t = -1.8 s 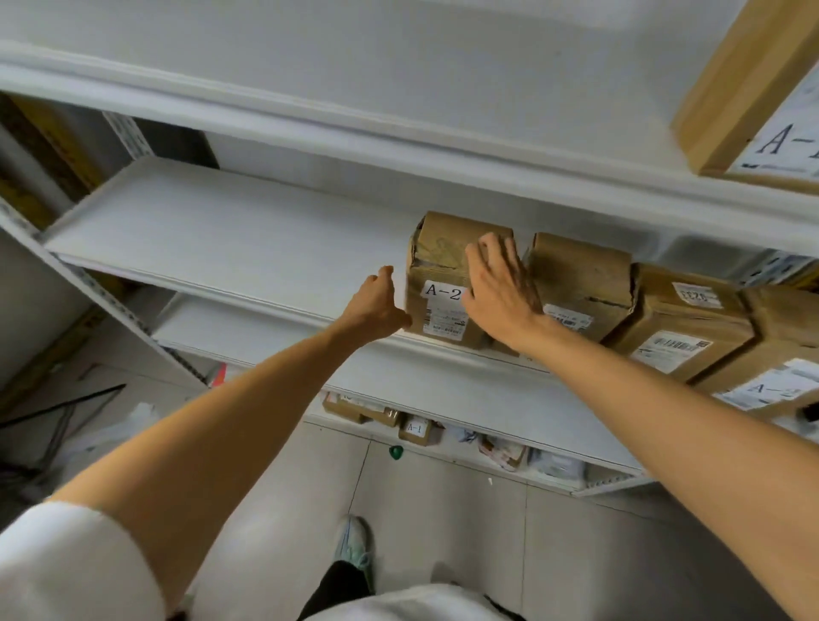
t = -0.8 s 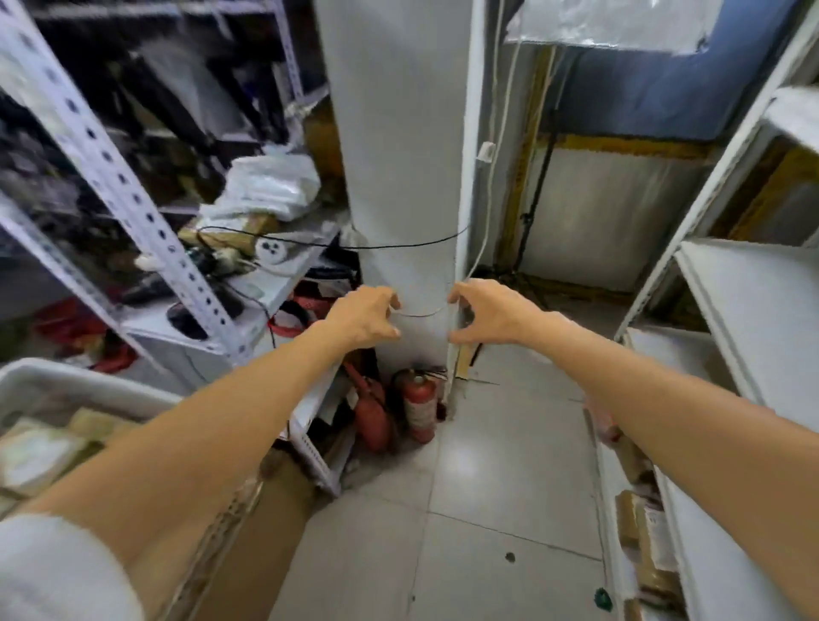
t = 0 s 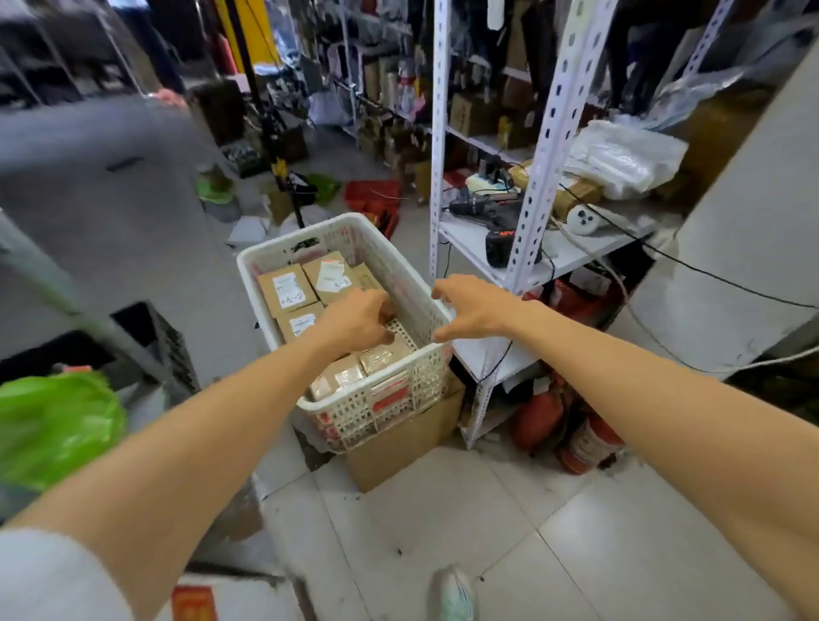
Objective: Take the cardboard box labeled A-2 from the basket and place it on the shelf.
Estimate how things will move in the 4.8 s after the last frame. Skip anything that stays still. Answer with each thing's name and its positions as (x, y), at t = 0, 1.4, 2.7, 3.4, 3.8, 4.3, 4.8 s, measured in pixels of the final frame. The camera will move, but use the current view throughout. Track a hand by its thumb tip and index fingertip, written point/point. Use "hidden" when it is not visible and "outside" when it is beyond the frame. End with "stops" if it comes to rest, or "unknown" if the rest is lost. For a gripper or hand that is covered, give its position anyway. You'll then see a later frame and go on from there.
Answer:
cardboard box labeled A-2: (302, 323) (293, 303) (322, 316) (309, 242) (329, 236) (425, 284) (681, 358)
left hand: (392, 337)/(389, 310) (297, 331)/(290, 318) (329, 336)/(290, 327) (319, 274)/(272, 251) (340, 275)/(289, 222) (420, 319)/(367, 243) (641, 384)/(602, 278)
right hand: (429, 335)/(433, 294) (317, 320)/(319, 306) (336, 332)/(340, 311) (324, 270)/(328, 223) (349, 275)/(367, 206) (436, 321)/(470, 248) (655, 396)/(729, 319)

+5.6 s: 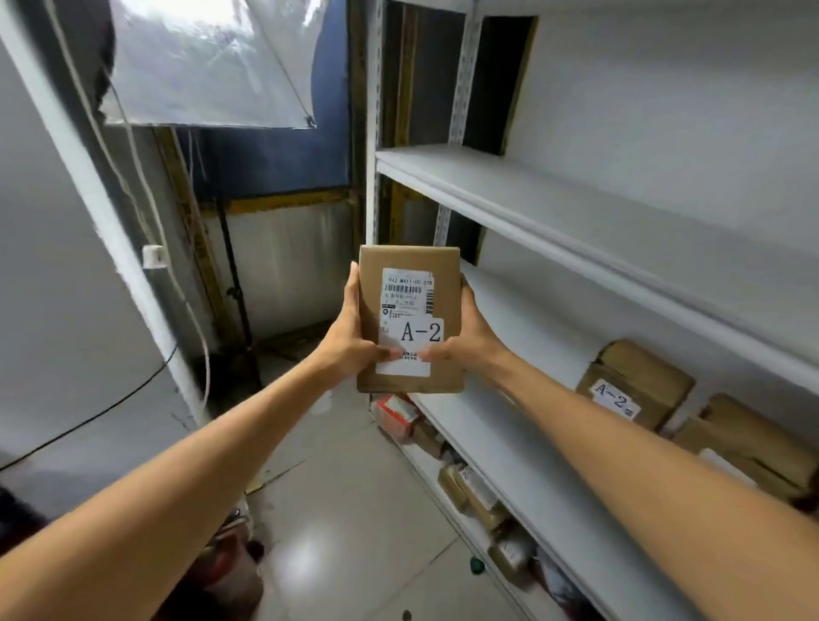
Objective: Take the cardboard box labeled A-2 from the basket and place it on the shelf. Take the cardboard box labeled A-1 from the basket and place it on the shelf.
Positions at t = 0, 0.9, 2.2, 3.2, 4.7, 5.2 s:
cardboard box labeled A-2: (409, 319) (571, 346) (543, 321) (559, 344) stops
left hand: (399, 355)/(355, 261) (530, 380)/(545, 308) (517, 338)/(533, 315) (283, 425)/(271, 391) unknown
right hand: (412, 354)/(444, 278) (554, 383)/(650, 329) (547, 350)/(581, 325) (311, 403)/(306, 369) unknown

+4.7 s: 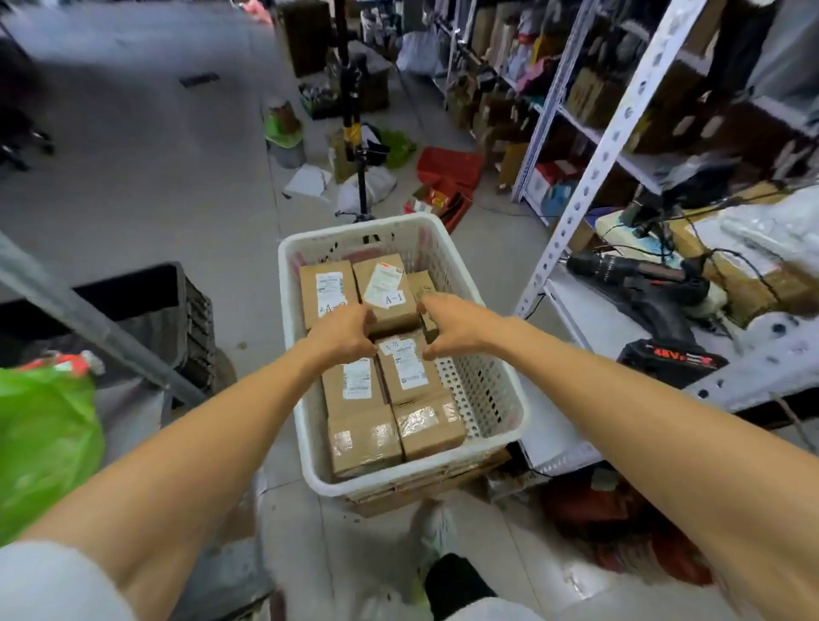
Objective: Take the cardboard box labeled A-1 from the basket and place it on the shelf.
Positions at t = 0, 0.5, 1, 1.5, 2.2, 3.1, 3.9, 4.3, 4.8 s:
cardboard box labeled A-1: (430, 424) (430, 424) (426, 421) (431, 363) (391, 255) (398, 296) outside hidden hidden
left hand: (376, 350)/(373, 324) (378, 385)/(373, 366) (383, 405)/(380, 388) (380, 345)/(377, 325) (377, 257)/(373, 208) (387, 304)/(330, 233) outside unknown
right hand: (421, 353)/(423, 316) (408, 382)/(400, 344) (436, 442)/(406, 396) (433, 362)/(427, 326) (426, 229)/(401, 205) (399, 330)/(448, 238) outside unknown

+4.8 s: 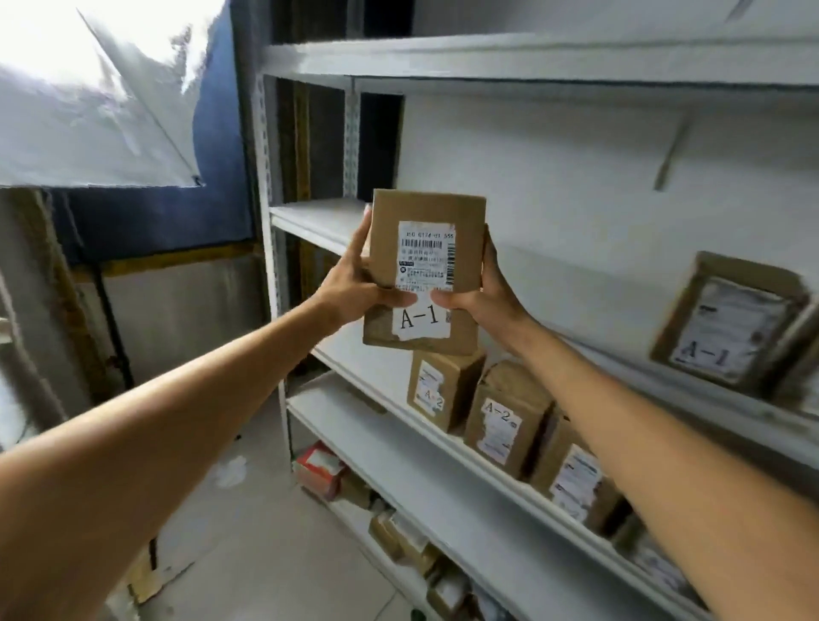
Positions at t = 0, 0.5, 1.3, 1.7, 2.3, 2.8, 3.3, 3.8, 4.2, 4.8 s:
cardboard box labeled A-1: (425, 271) (554, 264) (597, 256) (603, 254) (572, 254) hidden hidden hidden hidden hidden
left hand: (410, 304)/(377, 207) (528, 295)/(529, 234) (574, 279)/(578, 224) (568, 278)/(566, 225) (335, 261)/(342, 247) (88, 456)/(66, 437) unknown
right hand: (434, 297)/(464, 230) (555, 294)/(631, 234) (617, 274)/(658, 195) (610, 253)/(667, 187) (355, 275)/(358, 250) (133, 426)/(103, 393) unknown

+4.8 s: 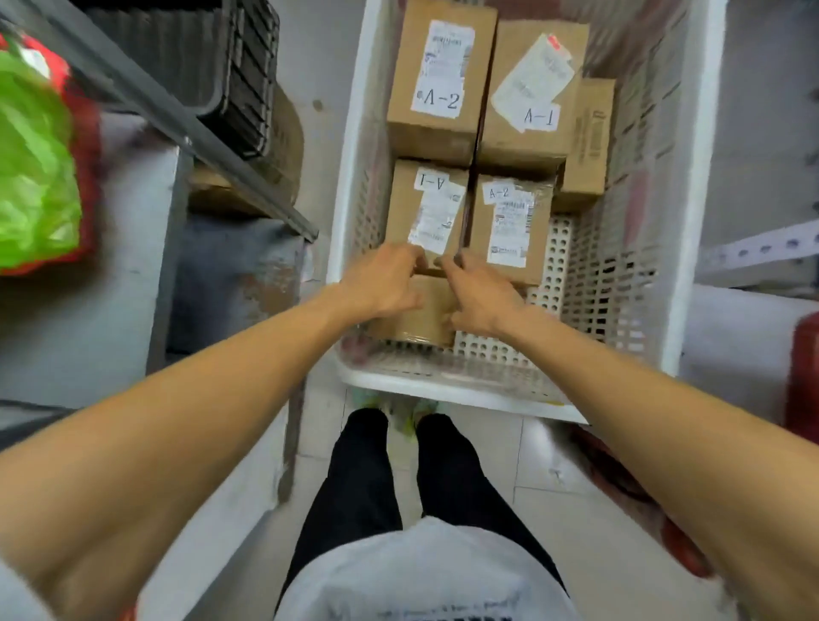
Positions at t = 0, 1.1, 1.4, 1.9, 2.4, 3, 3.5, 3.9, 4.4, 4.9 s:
cardboard box with tilted A-1 label: (417, 311) (532, 226) (573, 151) outside (694, 72) outside hidden hidden hidden hidden
left hand: (422, 301)/(424, 267) (521, 156)/(529, 70) (564, 68)/outside outside (701, 58)/outside unknown
right hand: (443, 321)/(440, 261) (599, 219)/(579, 122) (731, 87)/outside outside (754, 110)/outside unknown

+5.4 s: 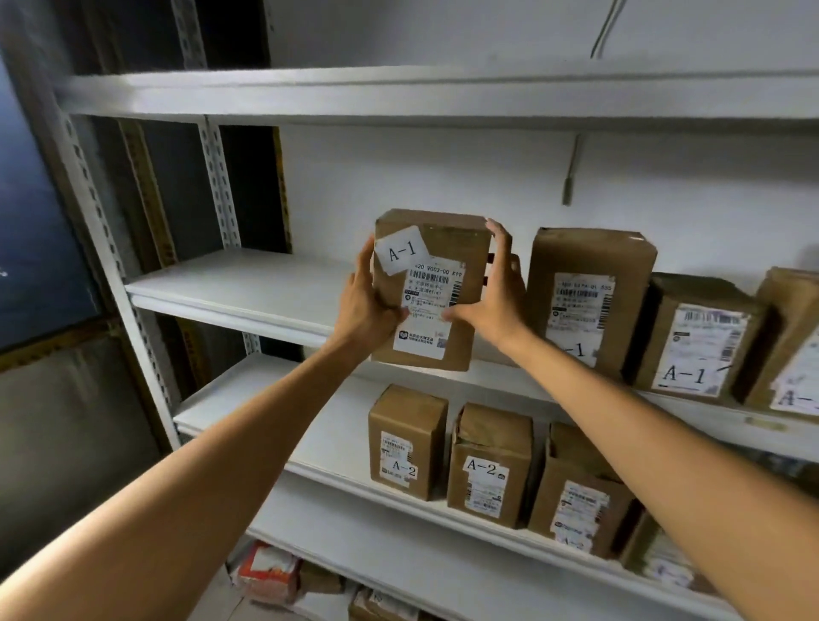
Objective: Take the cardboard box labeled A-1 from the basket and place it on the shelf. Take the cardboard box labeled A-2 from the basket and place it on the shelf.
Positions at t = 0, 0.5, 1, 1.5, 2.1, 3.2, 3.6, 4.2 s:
cardboard box with tilted A-1 label: (429, 291) (459, 284) (470, 282) (463, 281) (440, 286) hidden hidden hidden
left hand: (407, 314)/(377, 237) (432, 308)/(417, 247) (444, 306)/(429, 247) (436, 271)/(412, 232) (157, 323)/(156, 291) unknown
right hand: (439, 312)/(487, 227) (476, 289)/(474, 218) (494, 288)/(486, 222) (460, 262)/(474, 219) (213, 326)/(211, 289) unknown

